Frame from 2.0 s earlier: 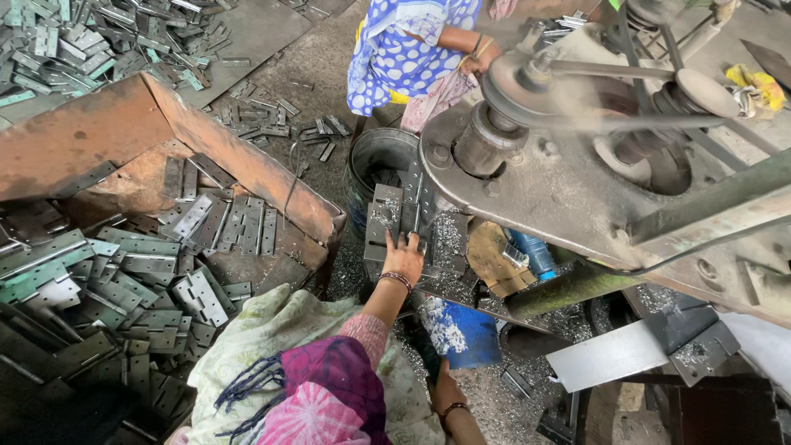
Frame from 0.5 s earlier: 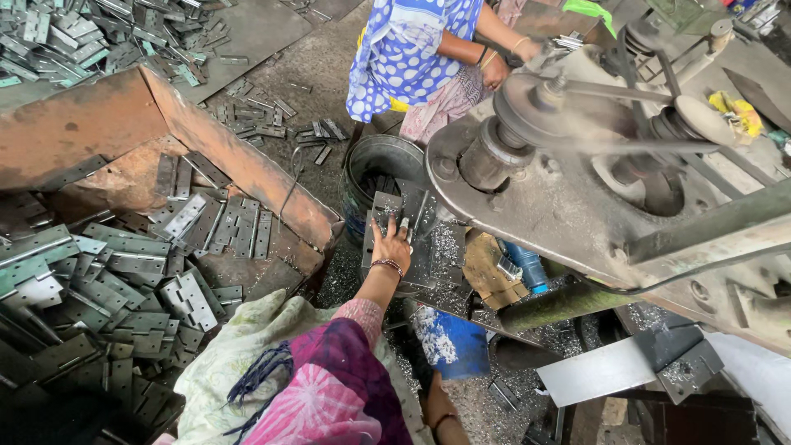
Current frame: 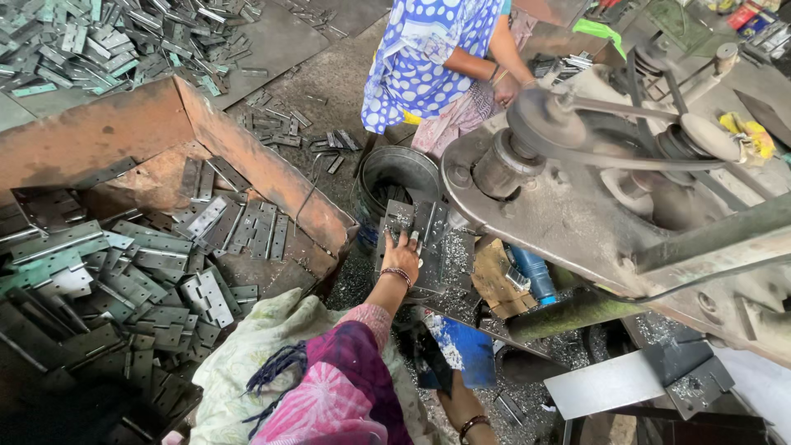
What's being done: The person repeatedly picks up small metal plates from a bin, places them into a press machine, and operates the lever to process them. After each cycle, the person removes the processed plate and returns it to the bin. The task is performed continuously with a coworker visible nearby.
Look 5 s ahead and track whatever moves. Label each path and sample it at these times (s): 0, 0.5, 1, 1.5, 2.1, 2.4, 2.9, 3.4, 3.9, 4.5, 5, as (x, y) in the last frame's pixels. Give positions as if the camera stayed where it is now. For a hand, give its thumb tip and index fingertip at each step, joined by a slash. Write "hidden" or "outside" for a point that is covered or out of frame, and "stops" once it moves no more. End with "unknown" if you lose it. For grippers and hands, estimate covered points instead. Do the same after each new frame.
steel hinge plate: (429, 229) (418, 275) (438, 273) (432, 271) (425, 256) (426, 259) (417, 242) (423, 237) (424, 230) (428, 222) (430, 219)
left hand: (414, 260)/(415, 244) (399, 311)/(398, 301) (404, 277)/(403, 267) (399, 262)/(402, 245) (414, 285)/(410, 272) (412, 286)/(408, 275) (411, 273)/(405, 263) (411, 282)/(406, 271) (409, 268)/(406, 258) (413, 254)/(412, 243) (417, 260)/(415, 240)
right hand: (439, 392)/(451, 380) (438, 385)/(454, 367) (454, 328)/(461, 316) (454, 301)/(455, 290) (442, 384)/(458, 367) (423, 393)/(443, 379) (430, 395)/(444, 377) (440, 389)/(454, 374) (430, 391)/(446, 372) (436, 394)/(451, 378) (424, 389)/(442, 364)

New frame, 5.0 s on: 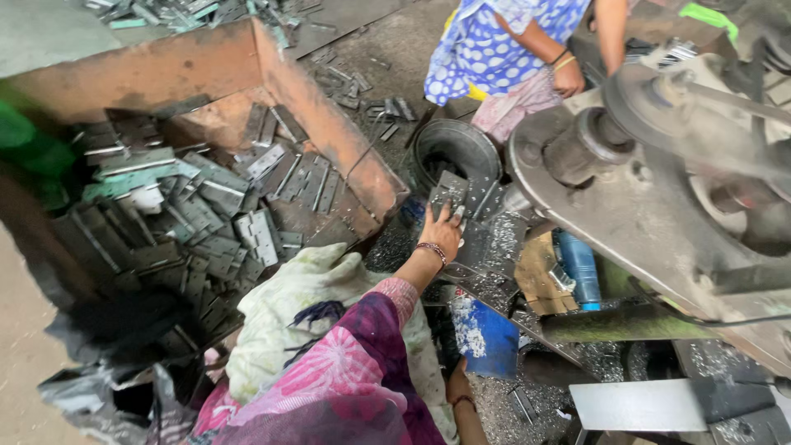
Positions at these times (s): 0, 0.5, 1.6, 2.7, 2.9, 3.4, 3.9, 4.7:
black-wrapped press lever: (447, 346) (485, 335) (481, 342) (465, 333) (465, 328) (448, 345) (462, 333) (452, 350)
steel hinge plate: (258, 236) (258, 236) (268, 224) (488, 240) (488, 241) (477, 229) (478, 225) (487, 207)
left hand: (461, 241)/(463, 220) (329, 240)/(326, 233) (296, 249)/(287, 238) (454, 274)/(451, 257) (455, 273)/(455, 253) (457, 257)/(456, 245) (460, 248)/(455, 239) (463, 248)/(462, 233)
right hand: (443, 368)/(466, 348) (481, 364)/(502, 350) (478, 370)/(499, 355) (465, 366)/(485, 350) (464, 360)/(486, 346) (446, 365)/(467, 349) (462, 372)/(477, 359) (446, 368)/(465, 355)

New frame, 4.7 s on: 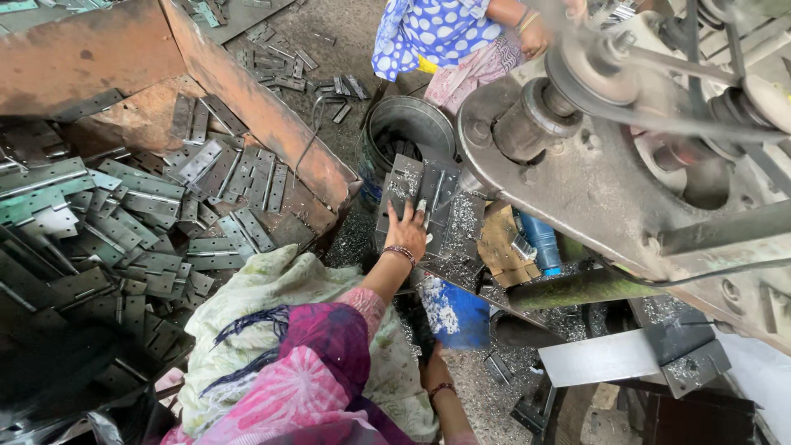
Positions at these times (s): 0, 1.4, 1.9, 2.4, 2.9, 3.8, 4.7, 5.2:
black-wrapped press lever: (421, 336) (430, 323) (441, 339) (441, 339) (428, 323) (426, 317) (422, 332) (423, 335)
steel hinge plate: (438, 195) (427, 227) (444, 261) (450, 247) (428, 230) (428, 222) (433, 205) (437, 195)
left hand: (421, 234)/(420, 219) (407, 267)/(407, 254) (424, 271)/(424, 266) (409, 229)/(406, 215) (414, 258)/(415, 241) (419, 246)/(415, 239) (418, 243)/(416, 226) (419, 238)/(416, 226)
right hand: (418, 354)/(435, 339) (433, 354)/(447, 337) (449, 324)/(460, 309) (461, 276)/(470, 261) (432, 315)/(443, 286) (432, 350)/(448, 335) (419, 354)/(438, 337) (422, 355)/(441, 333)

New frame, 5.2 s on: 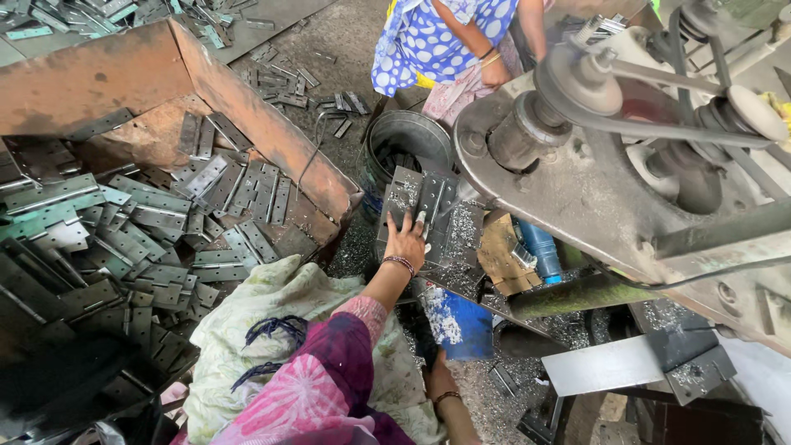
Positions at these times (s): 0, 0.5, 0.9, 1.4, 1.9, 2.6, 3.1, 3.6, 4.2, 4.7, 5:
black-wrapped press lever: (426, 344) (435, 331) (422, 346) (450, 330) (449, 332) (429, 328) (433, 323) (434, 321) (423, 333) (427, 337) (436, 323)
steel hinge plate: (436, 204) (438, 200) (436, 194) (438, 191) (438, 191) (438, 191) (438, 191) (438, 182) (438, 176) (439, 173) hidden
steel hinge plate: (251, 245) (251, 245) (251, 245) (251, 245) (256, 235) (368, 237) (432, 239) (429, 228) (428, 222) stops
left hand: (420, 246)/(417, 234) (418, 237)/(417, 226) (419, 231)/(420, 214) (271, 250)/(269, 239) (275, 255)/(248, 252) (347, 240)/(337, 204) (420, 271)/(418, 255) (419, 252)/(415, 243) (419, 252)/(414, 244) (423, 239)/(419, 229) (423, 255)/(419, 245)
right hand: (425, 363)/(444, 341) (439, 367)/(453, 353) (419, 366)/(440, 341) (451, 362)/(469, 347) (449, 364)/(466, 351) (439, 365)/(454, 347) (439, 360)/(454, 344) (440, 354)/(457, 341) (424, 359)/(442, 340) (427, 362)/(447, 344) (441, 355)/(456, 338)

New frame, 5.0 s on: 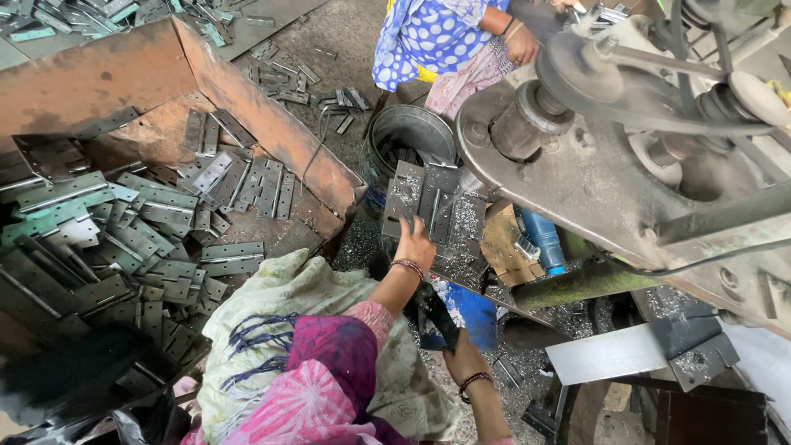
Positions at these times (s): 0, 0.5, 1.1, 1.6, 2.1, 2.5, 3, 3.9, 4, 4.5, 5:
black-wrapped press lever: (440, 318) (432, 324) (429, 329) (433, 323) (436, 324) (431, 339) (444, 325) (450, 337) (448, 333) (448, 333) (432, 318)
steel hinge plate: (434, 214) (434, 207) (437, 207) (437, 199) (440, 199) (445, 191) (441, 194) (445, 252) (445, 242) (464, 249) (428, 231)
left hand: (427, 250)/(422, 240) (434, 243)/(430, 237) (428, 245)/(425, 233) (423, 237)/(421, 224) (421, 236)/(420, 222) (428, 222)/(427, 209) (427, 228)/(425, 215) (429, 265)/(429, 257) (424, 258)/(425, 252) (422, 239)/(412, 219) (421, 264)/(415, 252)
right hand: (445, 349)/(461, 333) (435, 352)/(455, 334) (428, 354)/(447, 334) (440, 354)/(455, 338) (440, 356)/(457, 338) (426, 355)/(444, 333) (448, 360)/(463, 343) (456, 327)/(466, 316) (466, 309)/(475, 297) (474, 266)/(483, 260) (435, 311)/(449, 285)

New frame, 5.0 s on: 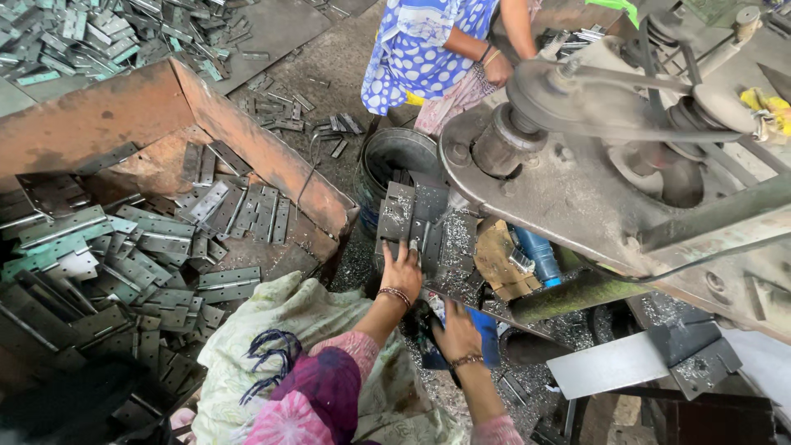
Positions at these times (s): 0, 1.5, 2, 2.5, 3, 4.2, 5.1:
black-wrapped press lever: (433, 331) (434, 352) (438, 341) (442, 338) (431, 352) (465, 337) (470, 345)
steel hinge plate: (425, 245) (431, 231) (429, 227) (431, 223) (432, 214) (447, 204) (447, 204)
steel hinge plate: (230, 284) (230, 284) (230, 284) (230, 284) (230, 284) (230, 284) (259, 269)
left hand: (420, 277)/(414, 266) (423, 258)/(419, 246) (424, 258)/(420, 244) (422, 266)/(420, 248) (421, 256)/(420, 240) (298, 256)/(299, 245) (261, 271)/(265, 251)
right hand: (435, 325)/(448, 298) (437, 378)/(456, 363) (442, 372)/(457, 357) (447, 367)/(462, 352) (432, 377)/(447, 363) (465, 364)/(482, 346) (464, 372)/(481, 345)

